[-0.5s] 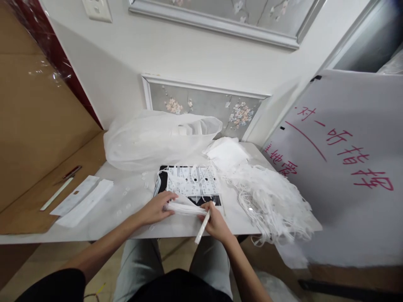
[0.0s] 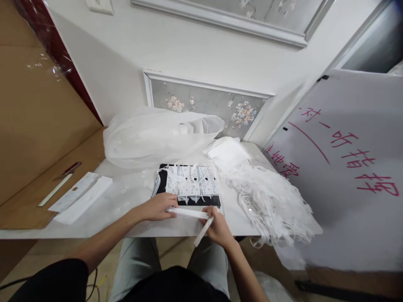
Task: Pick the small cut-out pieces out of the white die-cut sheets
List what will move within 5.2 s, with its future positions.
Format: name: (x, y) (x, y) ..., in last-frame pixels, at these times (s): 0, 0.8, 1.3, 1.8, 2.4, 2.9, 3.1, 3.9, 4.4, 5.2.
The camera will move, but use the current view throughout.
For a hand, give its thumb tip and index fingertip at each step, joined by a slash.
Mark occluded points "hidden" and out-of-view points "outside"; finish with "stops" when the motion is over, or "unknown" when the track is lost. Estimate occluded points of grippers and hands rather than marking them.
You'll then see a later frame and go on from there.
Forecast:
white-handled craft knife: (204, 231) (197, 227) (199, 229) (202, 235) (184, 202) (122, 180) (122, 203) (210, 176) (214, 177) (189, 189)
stack of white cut strips: (188, 213) (186, 210) (187, 213) (190, 214) (158, 207) (93, 210) (104, 203) stops
left hand: (176, 215)/(177, 212) (176, 212)/(176, 189) (181, 214)/(177, 189) (181, 219)/(178, 190) (139, 216)/(141, 204) (79, 221)/(70, 222) (49, 218)/(68, 222) (187, 188)/(195, 177) (180, 192)/(180, 188) (162, 186)/(169, 190)
right hand: (204, 224)/(208, 219) (197, 219)/(204, 215) (198, 222)/(204, 217) (200, 225)/(208, 220) (173, 197)/(186, 192) (113, 190)/(117, 187) (119, 194)/(125, 191) (207, 165)/(210, 173) (208, 165)/(204, 168) (177, 189)/(176, 186)

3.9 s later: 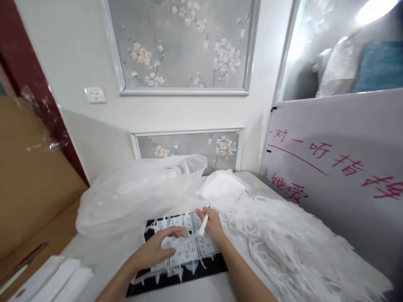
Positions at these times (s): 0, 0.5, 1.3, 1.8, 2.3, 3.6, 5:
white-handled craft knife: (204, 224) (210, 225) (179, 251) (175, 258) (181, 261) (172, 250) (157, 285)
white die-cut sheets: (187, 240) (179, 241) (182, 238) stops
left hand: (175, 249)/(184, 231) (170, 260)/(171, 252) (145, 255)/(155, 259) (151, 281)/(161, 253) (150, 274)/(160, 247) (151, 270)/(159, 237) (151, 271)/(157, 229)
right hand: (198, 210)/(204, 220) (200, 210)/(197, 214) (162, 256)/(162, 250) (154, 272)/(155, 267) (157, 269)/(158, 264) (153, 267)/(151, 272) (153, 273)/(146, 276)

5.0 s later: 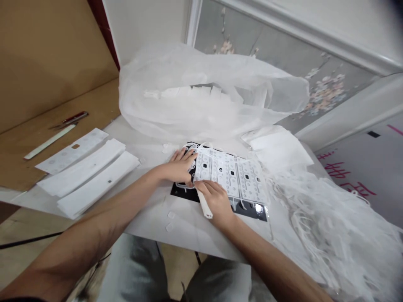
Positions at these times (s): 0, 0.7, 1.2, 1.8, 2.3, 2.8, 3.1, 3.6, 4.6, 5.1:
white-handled craft knife: (203, 202) (213, 184) (221, 181) (214, 191) (211, 190) (204, 200) (304, 161) (274, 160) (233, 164) (232, 166)
white die-cut sheets: (228, 174) (228, 174) (228, 174) (228, 174) (228, 174) (228, 174) (237, 175) (228, 174) (239, 174) (239, 175)
thin bunch of white cut strips: hidden hidden hidden hidden hidden hidden hidden hidden (138, 105) (98, 106)
left hand: (194, 186)/(199, 153) (192, 187)/(198, 154) (190, 185)/(198, 154) (194, 185)/(198, 155) (194, 185)/(196, 153) (195, 184)/(200, 153) (193, 183)/(198, 153) (195, 180)/(199, 149) (133, 109)/(130, 111) (87, 110)/(89, 112)
right hand: (199, 191)/(191, 189) (201, 183)/(194, 185) (202, 185)/(197, 186) (199, 187)/(189, 188) (200, 188)/(194, 188) (201, 185)/(196, 184) (265, 155)/(259, 156) (263, 158)/(258, 157) (214, 179)/(208, 173) (214, 179)/(210, 179)

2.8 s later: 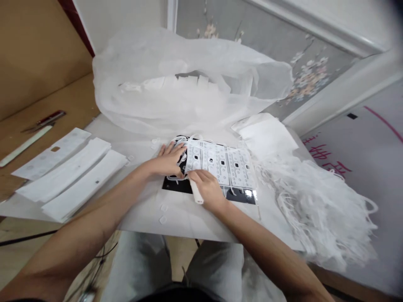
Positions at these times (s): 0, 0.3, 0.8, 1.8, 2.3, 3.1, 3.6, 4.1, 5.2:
white-handled craft knife: (196, 191) (287, 146) (260, 148) (221, 155) (221, 156) (227, 156) (242, 152) (259, 157) (231, 182)
white die-cut sheets: (219, 164) (227, 165) (220, 164) (231, 164) (232, 166) (230, 164) (216, 164) (224, 164) (237, 168)
thin bunch of white cut strips: hidden hidden hidden (115, 100) (68, 104) (119, 110) (186, 171) (172, 162) hidden
left hand: (186, 177)/(190, 146) (184, 176)/(188, 146) (186, 173)/(188, 143) (109, 105)/(107, 107) (56, 109)/(58, 111) (139, 108)/(138, 114) (203, 165)/(199, 155) (192, 159)/(193, 148) (209, 192)/(213, 187)
right hand: (192, 177)/(187, 177) (251, 143)/(247, 145) (250, 147)/(245, 146) (204, 171)/(199, 165) (204, 171)/(201, 171) (212, 169)/(208, 166) (231, 158)/(231, 161) (254, 154)/(253, 154) (222, 186)/(218, 184)

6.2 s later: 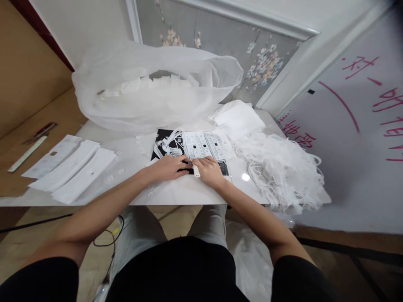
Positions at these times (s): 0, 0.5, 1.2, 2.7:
white-handled craft knife: (196, 170) (221, 146) (205, 164) (216, 131)
left hand: (188, 171)/(191, 169) (186, 171)/(192, 168) (186, 170)/(192, 168) (185, 118)/(190, 116)
right hand: (196, 165)/(193, 165) (205, 151)/(203, 151) (197, 163)/(192, 164) (206, 125)/(205, 126)

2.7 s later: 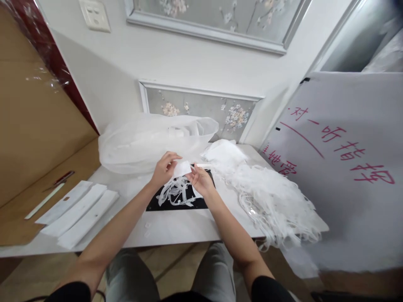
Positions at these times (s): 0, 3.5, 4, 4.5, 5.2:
thin bunch of white cut strips: (182, 169) (180, 176) (187, 175) (182, 178) (182, 181)
right hand: (194, 164)/(194, 165) (203, 168)/(201, 169) (207, 167)/(207, 169) (198, 170)/(197, 173) (199, 174)/(200, 173)

